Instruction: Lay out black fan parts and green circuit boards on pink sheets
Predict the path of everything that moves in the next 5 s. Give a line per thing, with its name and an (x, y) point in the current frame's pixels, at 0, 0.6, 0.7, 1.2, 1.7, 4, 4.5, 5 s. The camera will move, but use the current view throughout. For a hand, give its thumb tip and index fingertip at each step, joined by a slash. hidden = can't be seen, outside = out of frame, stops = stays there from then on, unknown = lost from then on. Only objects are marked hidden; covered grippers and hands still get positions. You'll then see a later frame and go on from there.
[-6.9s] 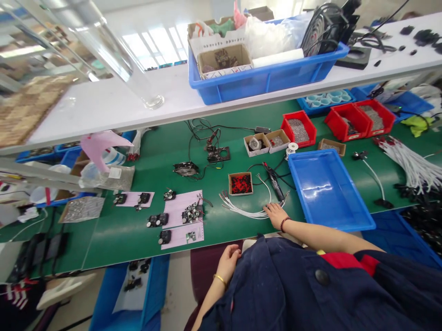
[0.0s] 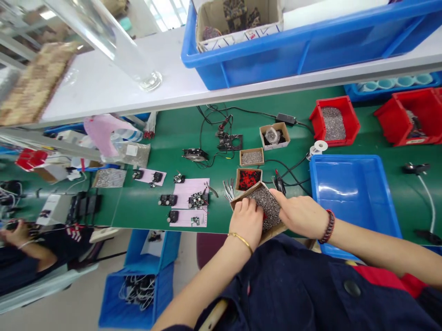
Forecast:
square cardboard box of screws: (262, 211) (266, 214) (266, 213) (283, 215) (283, 207) hidden (232, 221) (227, 223)
small red part: (267, 207) (263, 212) (247, 201) (229, 178) (220, 166) stops
left hand: (261, 216)/(260, 215) (260, 215)/(263, 209) (248, 205)/(249, 199) (221, 191)/(222, 188) (231, 178)/(232, 178) unknown
right hand: (283, 209)/(273, 190) (285, 212)/(276, 194) (287, 211)/(278, 193) (304, 217)/(296, 201) (308, 214)/(301, 195) (280, 183)/(278, 178) (262, 161)/(264, 157) (265, 158)/(263, 147)

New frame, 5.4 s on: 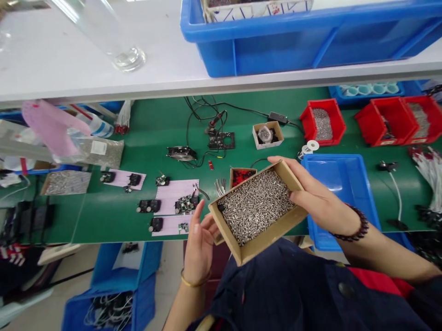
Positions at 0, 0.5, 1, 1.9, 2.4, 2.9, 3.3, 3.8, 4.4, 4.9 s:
square cardboard box of screws: (218, 235) (218, 235) (218, 235) (218, 235) (218, 235) (223, 227) (226, 224) (226, 226) (223, 228) (226, 235)
long rectangular cardboard box: (257, 209) (259, 253) (255, 264) (246, 254) (259, 234) (275, 224) (266, 224) (268, 218) (247, 217) (235, 216)
left hand: (196, 225)/(204, 205) (225, 280)/(211, 220) (224, 291)/(211, 231) (227, 241)/(231, 235) (201, 228)/(201, 226) (212, 220)/(213, 221) (223, 222)/(222, 214) (225, 228)/(222, 225) (227, 228)/(222, 228) (230, 224)/(230, 224)
right hand: (291, 196)/(269, 161) (293, 225)/(267, 186) (285, 231)/(262, 197) (264, 247)/(257, 221) (278, 231)/(274, 212) (292, 224)/(289, 206) (283, 228)/(279, 214) (282, 223)/(280, 212) (259, 223)/(257, 204) (252, 223)/(237, 211)

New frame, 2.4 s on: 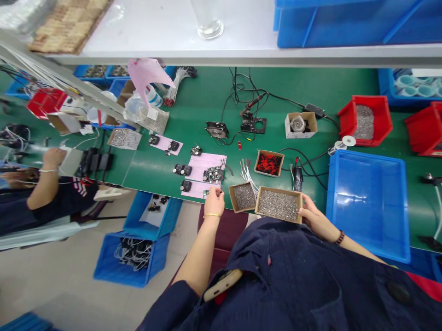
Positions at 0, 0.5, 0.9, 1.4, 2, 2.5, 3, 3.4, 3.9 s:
square cardboard box of screws: (243, 197) (243, 197) (246, 195) (249, 193) (246, 194) (250, 197) (247, 193) (249, 185) (255, 184)
long rectangular cardboard box: (278, 205) (296, 199) (288, 197) (289, 196) (269, 190) (258, 186) (257, 181) (272, 164) (285, 166)
left hand: (223, 194)/(223, 193) (230, 194)/(230, 195) (239, 198)/(239, 191) (242, 201)/(240, 199) (244, 202)/(239, 201) (249, 197)/(248, 197) (248, 196)/(245, 192) stops
right hand: (297, 209)/(293, 194) (312, 204)/(310, 192) (303, 206)/(299, 196) (300, 205)/(298, 197) (278, 200)/(277, 185) (271, 198)/(260, 185) (275, 190)/(262, 179) (288, 182)/(290, 159) (300, 178)/(298, 165)

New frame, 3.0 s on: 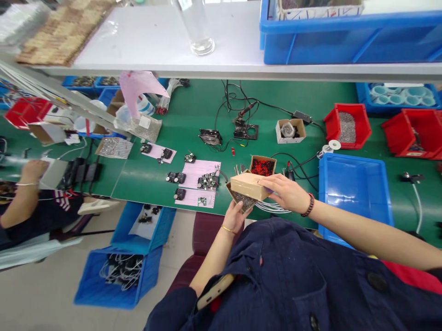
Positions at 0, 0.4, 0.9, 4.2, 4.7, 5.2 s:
square cardboard box of screws: (242, 199) (244, 190) (249, 189) (321, 124) stops
long rectangular cardboard box: (251, 186) (266, 169) (275, 172) (295, 59) (354, 13) outside
left hand: (243, 202)/(241, 198) (243, 202)/(240, 194) (244, 201)/(243, 196) (277, 35)/(276, 28) unknown
right hand: (269, 194)/(256, 184) (281, 186)/(281, 163) (292, 181)/(289, 169) unknown

